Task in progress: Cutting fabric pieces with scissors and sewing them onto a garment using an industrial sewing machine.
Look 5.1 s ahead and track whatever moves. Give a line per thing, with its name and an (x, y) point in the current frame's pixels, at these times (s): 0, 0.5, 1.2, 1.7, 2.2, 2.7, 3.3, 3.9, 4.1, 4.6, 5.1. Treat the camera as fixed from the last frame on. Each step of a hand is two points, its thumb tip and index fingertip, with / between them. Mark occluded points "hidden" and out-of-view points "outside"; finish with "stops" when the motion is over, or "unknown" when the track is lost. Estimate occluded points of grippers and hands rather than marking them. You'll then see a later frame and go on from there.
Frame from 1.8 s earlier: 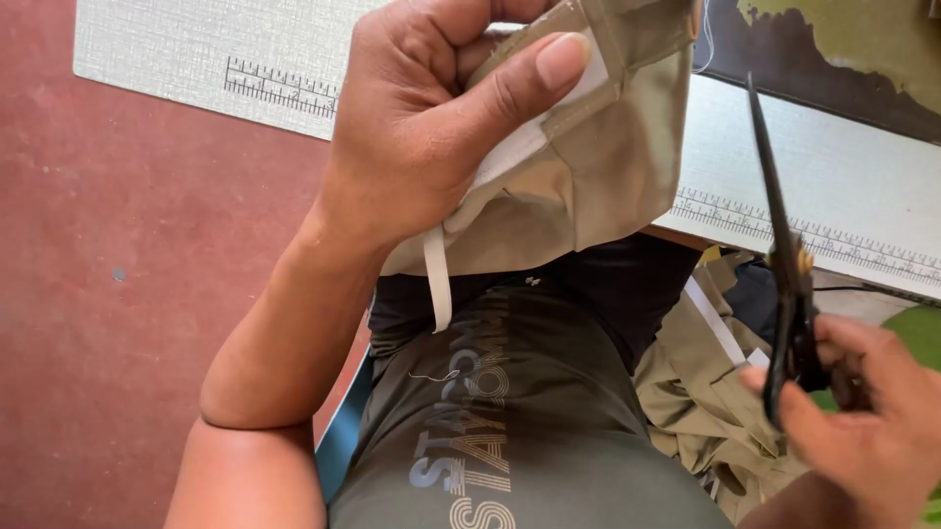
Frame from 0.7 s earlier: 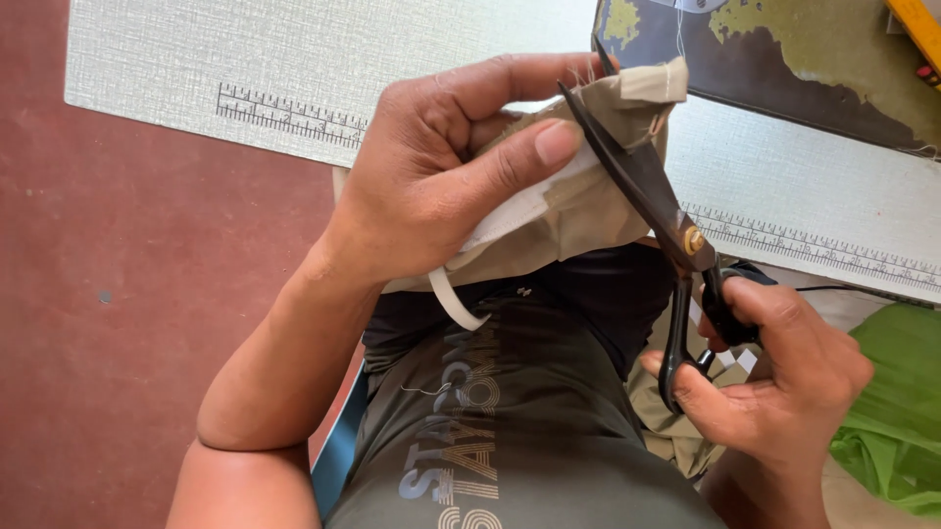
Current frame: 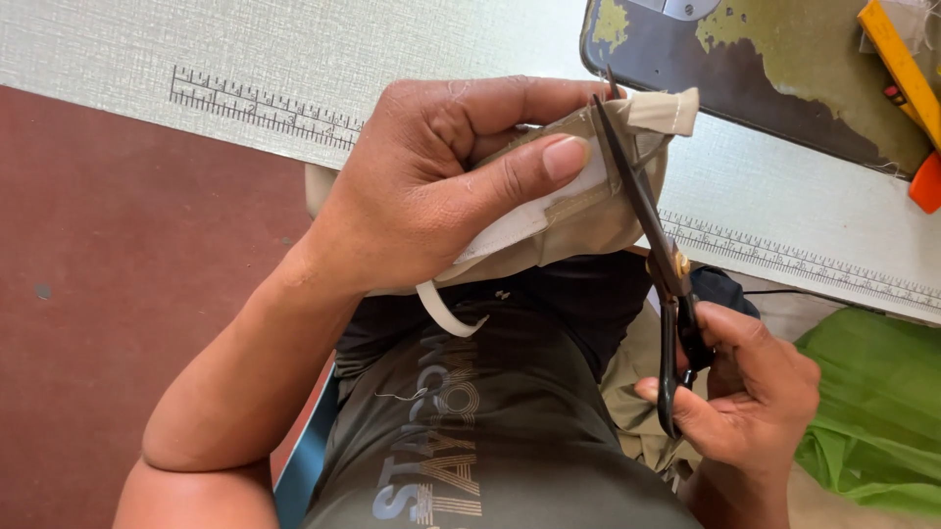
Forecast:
black tailor's scissors: (672, 267) (674, 258) (654, 264) (800, 161) (854, 94) (911, 111) stops
khaki trousers: (573, 213) (573, 213) (560, 225) (387, 232) (394, 212) (574, 253) (649, 244) (701, 344) (631, 345) (642, 301) (634, 284)
small khaki fabric scrap: hidden hidden (644, 132) (570, 130) (573, 123) (456, 62) outside stops
small khaki fabric scrap: hidden hidden (696, 102) (638, 97) (661, 92) outside hidden hidden hidden hidden hidden
left hand: (577, 148)/(603, 95) (585, 162)/(608, 102) (570, 174)/(593, 131) (593, 278)/(573, 272) (657, 259)/(623, 242) (614, 223)/(636, 101) (676, 213)/(636, 221) (685, 355)/(717, 301) (616, 322)/(635, 298) (672, 330)/(655, 309) (662, 320)/(631, 301)
right hand: (634, 376)/(683, 316) (633, 366)/(688, 309) (635, 372)/(676, 316) (767, 260)/(836, 230) (798, 188)/(799, 164) (633, 257)/(652, 266) (649, 283)/(731, 159) (769, 349)/(741, 322) (680, 328)/(655, 325) (617, 329)/(634, 314) (638, 306)/(667, 280)

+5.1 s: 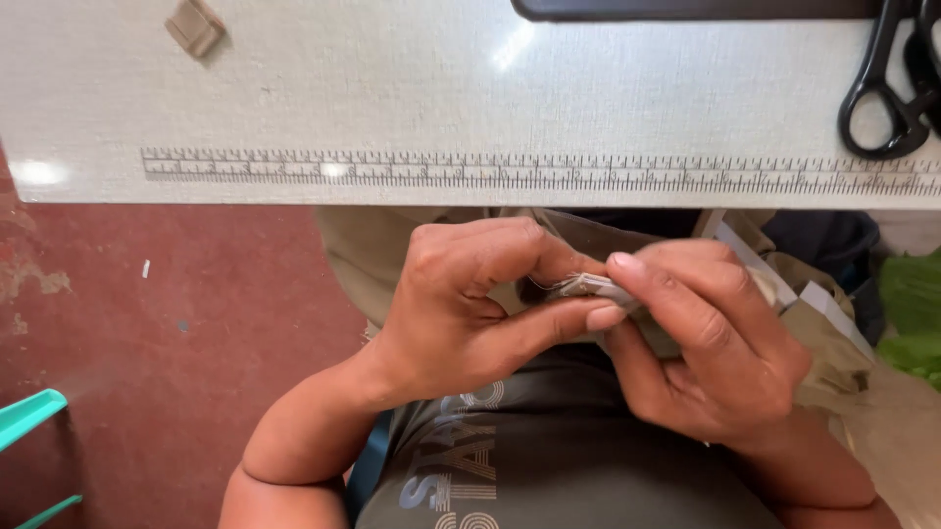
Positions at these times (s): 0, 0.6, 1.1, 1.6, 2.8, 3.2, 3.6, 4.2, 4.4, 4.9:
khaki trousers: (588, 272) (415, 303) (405, 310) (413, 306) (446, 294) (443, 298) (465, 288) (483, 310) (481, 308) (498, 292)
left hand: (616, 313)/(582, 294) (571, 309)/(585, 302) (581, 339)/(573, 327) (583, 330)/(582, 333) (580, 310)/(618, 255) (588, 310)/(626, 274) (590, 358)/(617, 346) (604, 454)/(593, 424) (617, 436)/(597, 404) (598, 385)/(607, 361)
right hand: (609, 290)/(627, 260) (614, 289)/(610, 275) (600, 313)/(602, 301) (616, 307)/(609, 313) (654, 257)/(649, 255) (650, 277)/(645, 283) (587, 364)/(650, 379) (604, 403)/(634, 385) (659, 452)/(633, 387) (682, 432)/(626, 314)

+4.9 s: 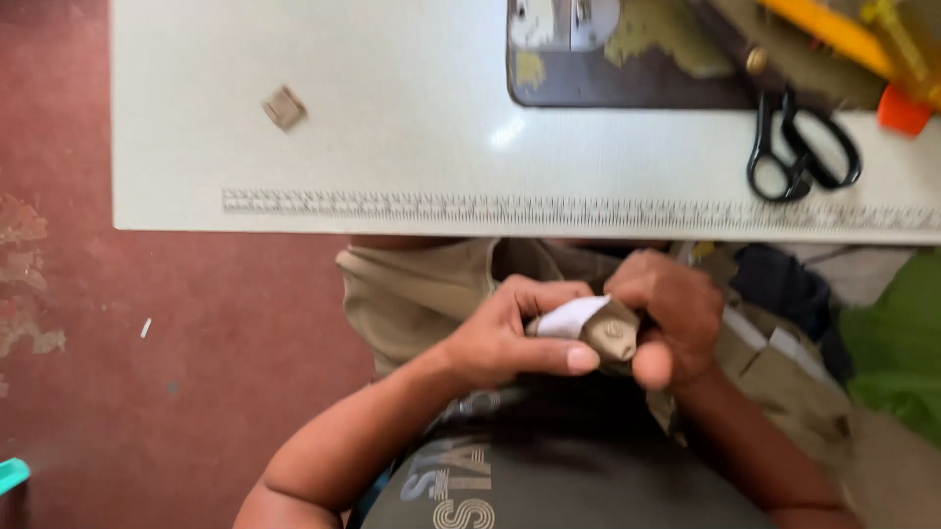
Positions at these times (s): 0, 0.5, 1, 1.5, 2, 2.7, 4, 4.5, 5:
khaki trousers: (507, 291) (539, 281) (540, 281) (544, 276) (542, 282) (545, 275) (562, 283) (554, 282) (511, 276)
left hand: (590, 359)/(596, 347) (588, 377)/(572, 378) (584, 362)/(600, 370) (601, 368)/(576, 358) (594, 380)/(586, 382) (581, 380)/(569, 380) (566, 365)/(572, 336) (547, 344)/(528, 301) (497, 314)/(471, 269)
right hand: (653, 377)/(609, 312) (581, 310)/(611, 345) (616, 303)/(598, 316) (610, 296)/(614, 322) (631, 312)/(611, 318) (617, 331)/(594, 325) (608, 335)/(590, 334) unknown

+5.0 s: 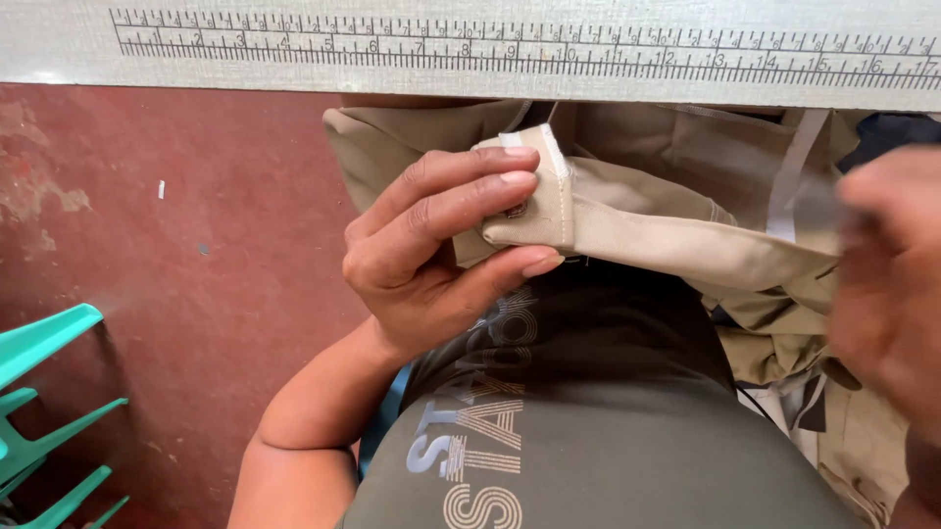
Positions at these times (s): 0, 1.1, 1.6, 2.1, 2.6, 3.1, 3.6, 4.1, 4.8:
black tailor's scissors: hidden (656, 273) (651, 274) (654, 289) (650, 287) (644, 291) (638, 306) (638, 293) (635, 282)
khaki trousers: (581, 198) (536, 166) (520, 166) (510, 170) (511, 173) (511, 172) (506, 194) (508, 190) (525, 180)
left hand: (550, 257)/(515, 184) (588, 254)/(573, 193) (586, 242)/(570, 195) (579, 266)/(570, 203) (590, 268)/(570, 204) (576, 272)/(569, 218) (499, 306)/(524, 309) (540, 308)/(507, 266) (566, 280)/(523, 235)
right hand: (878, 219)/(857, 168) (688, 258)/(667, 250) (672, 255)/(658, 253) (673, 274)/(661, 267) (671, 265)/(658, 262) (660, 266)/(652, 262) (668, 279)/(645, 285) (671, 263)/(645, 269) (634, 263)/(643, 250)

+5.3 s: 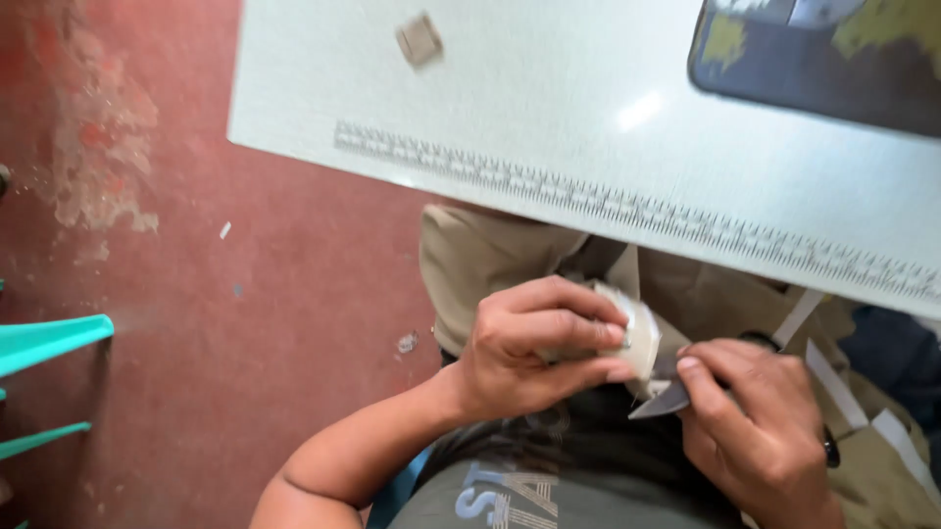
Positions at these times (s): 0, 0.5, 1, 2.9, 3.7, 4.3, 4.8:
black tailor's scissors: (675, 385) (689, 407) (664, 377) hidden hidden hidden (821, 328)
khaki trousers: (617, 294) (607, 328) (602, 301) (604, 298) (631, 319) (655, 315) (633, 302)
left hand: (628, 371)/(619, 343) (585, 418)/(550, 401) (617, 365)/(582, 323) (643, 360)/(633, 336) (630, 380)/(626, 355) (667, 377)/(661, 364) (659, 381)/(650, 354)
right hand: (701, 381)/(682, 366) (708, 405)/(701, 383) (701, 366)/(679, 362) (745, 313)/(767, 269) (652, 392)/(672, 393) unknown

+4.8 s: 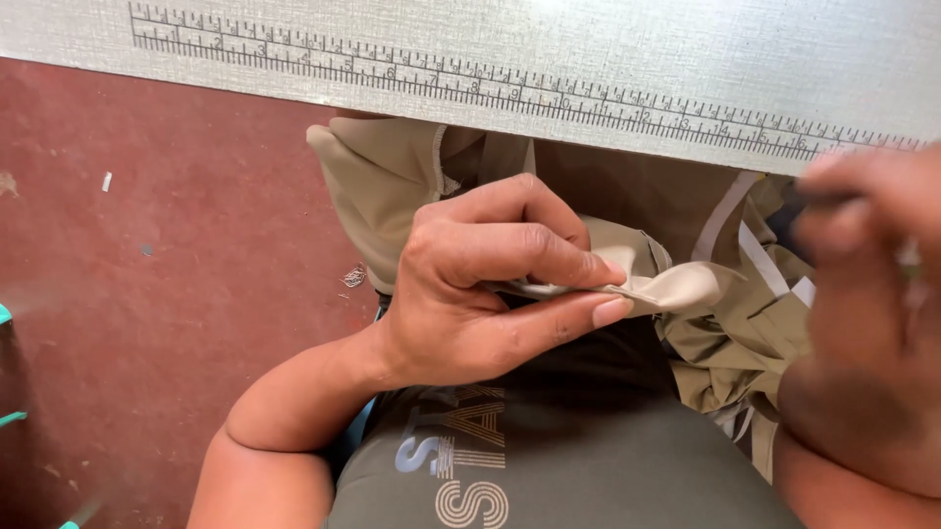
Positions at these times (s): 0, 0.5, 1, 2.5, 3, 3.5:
black tailor's scissors: (801, 213) (682, 309) (678, 311) hidden (920, 21) (920, 21)
khaki trousers: (588, 213) (593, 228) (599, 228) (580, 223) (560, 213) (578, 248)
left hand: (625, 309)/(613, 277) (620, 322)/(615, 298) (624, 322)/(621, 297) (594, 278)/(590, 102) (588, 255)/(590, 140) (579, 320)/(637, 166)
right hand: (849, 195)/(816, 163) (684, 305)/(688, 273) (677, 312)/(688, 276) (856, 18)/(853, 27) (632, 225)/(646, 215) (834, 129)/(853, 140)

